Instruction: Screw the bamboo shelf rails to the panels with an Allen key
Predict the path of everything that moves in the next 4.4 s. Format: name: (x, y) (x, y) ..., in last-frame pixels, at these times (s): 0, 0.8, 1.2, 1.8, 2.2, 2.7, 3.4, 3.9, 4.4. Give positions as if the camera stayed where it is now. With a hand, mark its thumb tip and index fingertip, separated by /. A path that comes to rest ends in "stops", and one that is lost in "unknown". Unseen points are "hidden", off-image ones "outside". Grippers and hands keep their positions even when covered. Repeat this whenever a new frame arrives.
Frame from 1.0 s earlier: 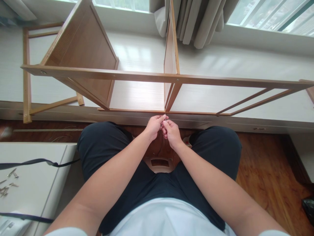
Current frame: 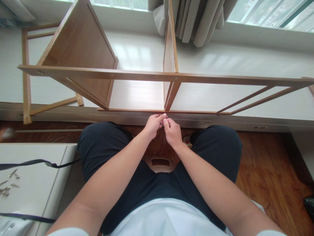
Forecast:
right hand: (163, 120)/(163, 126) (167, 118)/(162, 124) (166, 117)/(164, 125) (166, 117)/(163, 125) (167, 117)/(163, 125) (169, 116)/(163, 124) (166, 117)/(164, 124) (163, 119)/(165, 123) (162, 119)/(165, 123)

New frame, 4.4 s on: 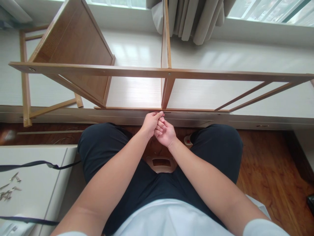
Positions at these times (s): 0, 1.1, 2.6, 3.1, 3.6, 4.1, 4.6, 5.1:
small metal Allen key: (162, 119) (167, 117) (171, 83) (170, 82) (171, 81) stops
left hand: (163, 112)/(165, 115) (163, 110)/(168, 113) (162, 102)/(164, 103) (162, 101)/(164, 103) (163, 101)/(165, 101) stops
right hand: (161, 118)/(163, 122) (168, 114)/(166, 125) (170, 90)/(172, 102) (170, 90)/(174, 99) (171, 91)/(173, 98) (170, 88)/(173, 98) (168, 84)/(176, 101) (169, 88)/(176, 101)

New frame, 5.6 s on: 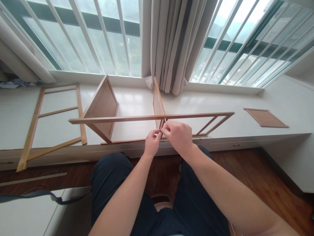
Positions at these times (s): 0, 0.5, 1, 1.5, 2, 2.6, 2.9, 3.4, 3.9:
small metal Allen key: (165, 121) (166, 134) (175, 143) (163, 146) (159, 151) hidden hidden hidden hidden
left hand: (161, 133)/(162, 131) (163, 135)/(162, 132) (164, 137)/(164, 131) (159, 138)/(159, 133) (126, 157)/(126, 153) (64, 160)/(70, 161) (57, 157)/(63, 158) (54, 152)/(59, 154) (50, 150)/(56, 152)
right hand: (166, 127)/(169, 132) (167, 137)/(172, 146) (175, 144)/(174, 152) (164, 148)/(165, 155) (161, 151)/(160, 156) (164, 167)/(167, 163) (159, 165)/(167, 171) (150, 169)/(156, 172) (143, 165)/(148, 172)

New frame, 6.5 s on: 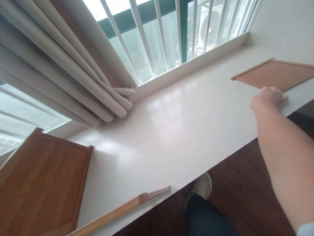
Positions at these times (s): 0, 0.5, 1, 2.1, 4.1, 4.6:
bamboo shelf frame with two attached panels: hidden hidden outside (29, 228) outside outside
single bamboo shelf panel: (276, 75) (270, 80) hidden (217, 145) (207, 150) (203, 166)
right hand: (255, 93)/(264, 91) (255, 94)/(264, 97) unknown

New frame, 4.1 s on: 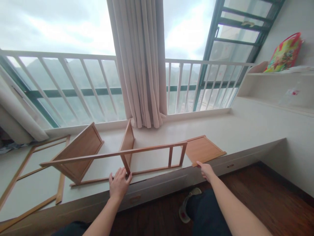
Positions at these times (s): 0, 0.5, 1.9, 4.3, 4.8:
bamboo shelf frame with two attached panels: (113, 155) (99, 153) (104, 152) hidden hidden
single bamboo shelf panel: (203, 150) (202, 149) (149, 142) hidden hidden
left hand: (129, 173)/(128, 170) (115, 172)/(114, 171) (156, 170)/(153, 159) outside outside
right hand: (197, 161)/(198, 167) (199, 157)/(203, 163) (153, 146)/(158, 146) unknown

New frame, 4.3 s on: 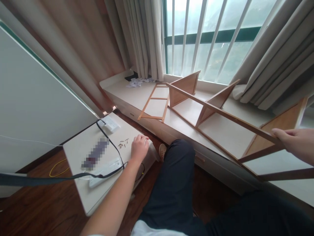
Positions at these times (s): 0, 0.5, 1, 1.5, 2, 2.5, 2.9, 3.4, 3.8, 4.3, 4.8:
single bamboo shelf panel: hidden hidden hidden (281, 127) (296, 124) (299, 122) (305, 121) (307, 120) (308, 119) (312, 118) (299, 117)
small metal screw: hidden hidden hidden (125, 126) (208, 145) (287, 154) (290, 146) (295, 144) (295, 143) (302, 142) (302, 142)
left hand: (148, 141)/(150, 140) (130, 139)/(130, 136) (130, 137)/(128, 137) (127, 130)/(128, 124) (212, 148)/(208, 144) (295, 159)/(291, 155) (295, 149)/(283, 140) (301, 148)/(290, 141) (301, 146)/(295, 144) (308, 145)/(288, 137) (312, 144)/(285, 137)

